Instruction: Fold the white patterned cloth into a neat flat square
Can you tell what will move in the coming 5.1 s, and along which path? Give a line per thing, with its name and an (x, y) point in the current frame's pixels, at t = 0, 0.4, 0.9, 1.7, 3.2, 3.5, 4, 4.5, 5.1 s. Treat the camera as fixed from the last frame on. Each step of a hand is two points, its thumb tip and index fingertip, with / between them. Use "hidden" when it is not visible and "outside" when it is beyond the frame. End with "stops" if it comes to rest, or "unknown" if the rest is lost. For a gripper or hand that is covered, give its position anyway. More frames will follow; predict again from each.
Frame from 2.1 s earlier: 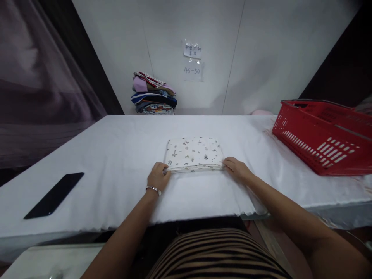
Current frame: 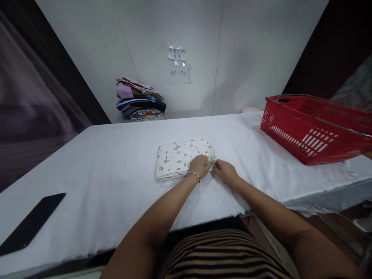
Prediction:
left hand: (209, 163)/(208, 163) (210, 165)/(210, 163) (212, 165)/(210, 164) (213, 166)/(212, 165) (173, 177)/(173, 172) (162, 179)/(166, 174) (161, 181)/(165, 176) (179, 169)/(176, 160) (178, 153)/(172, 148)
right hand: (215, 167)/(216, 168) (219, 167)/(218, 166) (217, 165)/(220, 162) (218, 165)/(221, 162) (218, 163)/(220, 162) (217, 163)/(220, 160) (216, 164)/(218, 161) (199, 166)/(197, 157) (190, 150)/(194, 142)

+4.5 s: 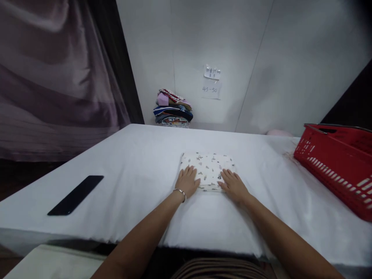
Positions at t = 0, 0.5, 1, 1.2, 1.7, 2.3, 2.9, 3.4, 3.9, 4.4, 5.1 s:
left hand: (199, 179)/(197, 170) (201, 164)/(195, 157) (198, 166)/(193, 159) (200, 163)/(194, 157) (203, 165)/(199, 157) (202, 160)/(197, 153) (215, 172)/(210, 163) (213, 174)/(208, 165) (212, 174)/(208, 165) (211, 175)/(207, 166) (230, 185)/(230, 179)
right hand: (220, 182)/(219, 172) (213, 164)/(217, 155) (229, 156)/(228, 155) (233, 156)/(232, 158) (230, 155)/(231, 159) (228, 154)/(230, 157) (231, 161)/(233, 166) (233, 163)/(234, 167) (229, 162)/(231, 164) (230, 160)/(232, 163) (233, 169)/(239, 174)

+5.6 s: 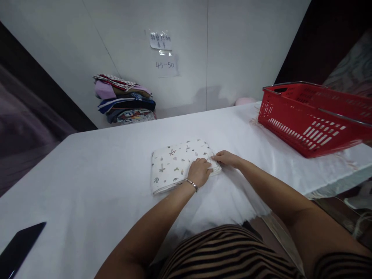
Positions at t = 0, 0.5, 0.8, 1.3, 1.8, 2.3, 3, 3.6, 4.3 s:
left hand: (212, 169)/(212, 168) (213, 167)/(213, 170) (215, 169)/(214, 172) (200, 168)/(200, 170) (200, 169)/(200, 170) (199, 169)/(201, 170) (199, 170)/(201, 171) (187, 173)/(188, 172) (159, 196)/(156, 183)
right hand: (210, 158)/(219, 162) (217, 163)/(221, 166) (215, 165)/(222, 167) (217, 165)/(224, 167) (215, 165)/(220, 167) (215, 165)/(220, 164) (213, 163)/(221, 165) (214, 166)/(222, 169) (215, 167)/(222, 171)

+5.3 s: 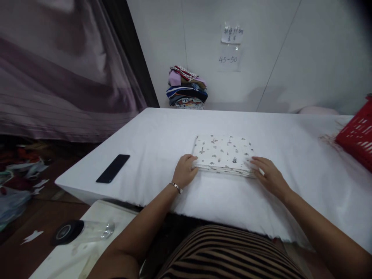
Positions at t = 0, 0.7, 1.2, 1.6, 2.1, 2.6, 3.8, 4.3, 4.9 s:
white patterned cloth: (223, 155) (223, 155) (220, 153) (221, 154) (222, 154) (223, 154) (207, 149) stops
left hand: (196, 167)/(198, 159) (213, 164)/(213, 155) unknown
right hand: (253, 169)/(250, 162) (248, 177)/(240, 167) (232, 156)/(230, 144) (234, 150)/(238, 144) (234, 144)/(240, 138) (241, 144)/(245, 139) (243, 143)/(239, 138) stops

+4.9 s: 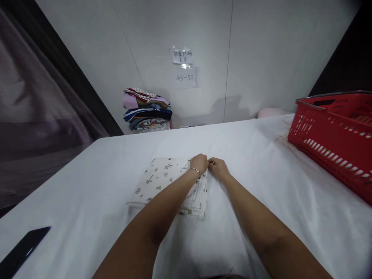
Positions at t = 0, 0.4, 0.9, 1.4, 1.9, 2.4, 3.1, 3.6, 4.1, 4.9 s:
white patterned cloth: (171, 184) (172, 185) (174, 183) (175, 184) (175, 186) (172, 192) stops
left hand: (206, 161)/(206, 162) (209, 165)/(207, 166) (217, 205)/(210, 185) (211, 208)/(205, 189) (212, 219)/(204, 196) (196, 220)/(197, 210) (200, 210)/(200, 213) (202, 222)/(204, 217) (203, 222)/(204, 215) (200, 215)/(199, 216)
right hand: (210, 164)/(206, 164) (211, 164)/(205, 162) (210, 164)/(205, 162) (210, 168)/(204, 163) (211, 166)/(205, 161) (210, 197)/(205, 198) (205, 214)/(209, 222) (205, 216)/(208, 221) (206, 217)/(208, 220) (202, 220)/(206, 227)

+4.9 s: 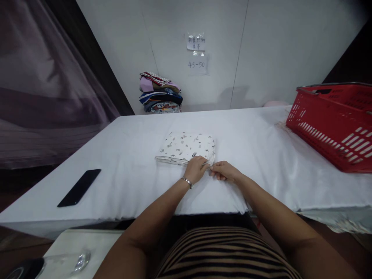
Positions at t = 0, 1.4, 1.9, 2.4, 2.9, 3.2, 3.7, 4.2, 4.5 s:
right hand: (209, 168)/(212, 172) (209, 168)/(213, 172) (211, 167)/(214, 169) (213, 169)/(216, 171) (210, 167)/(215, 170) (212, 166)/(215, 168) (210, 167)/(215, 169) (213, 173)/(216, 174) (207, 155)/(204, 151)

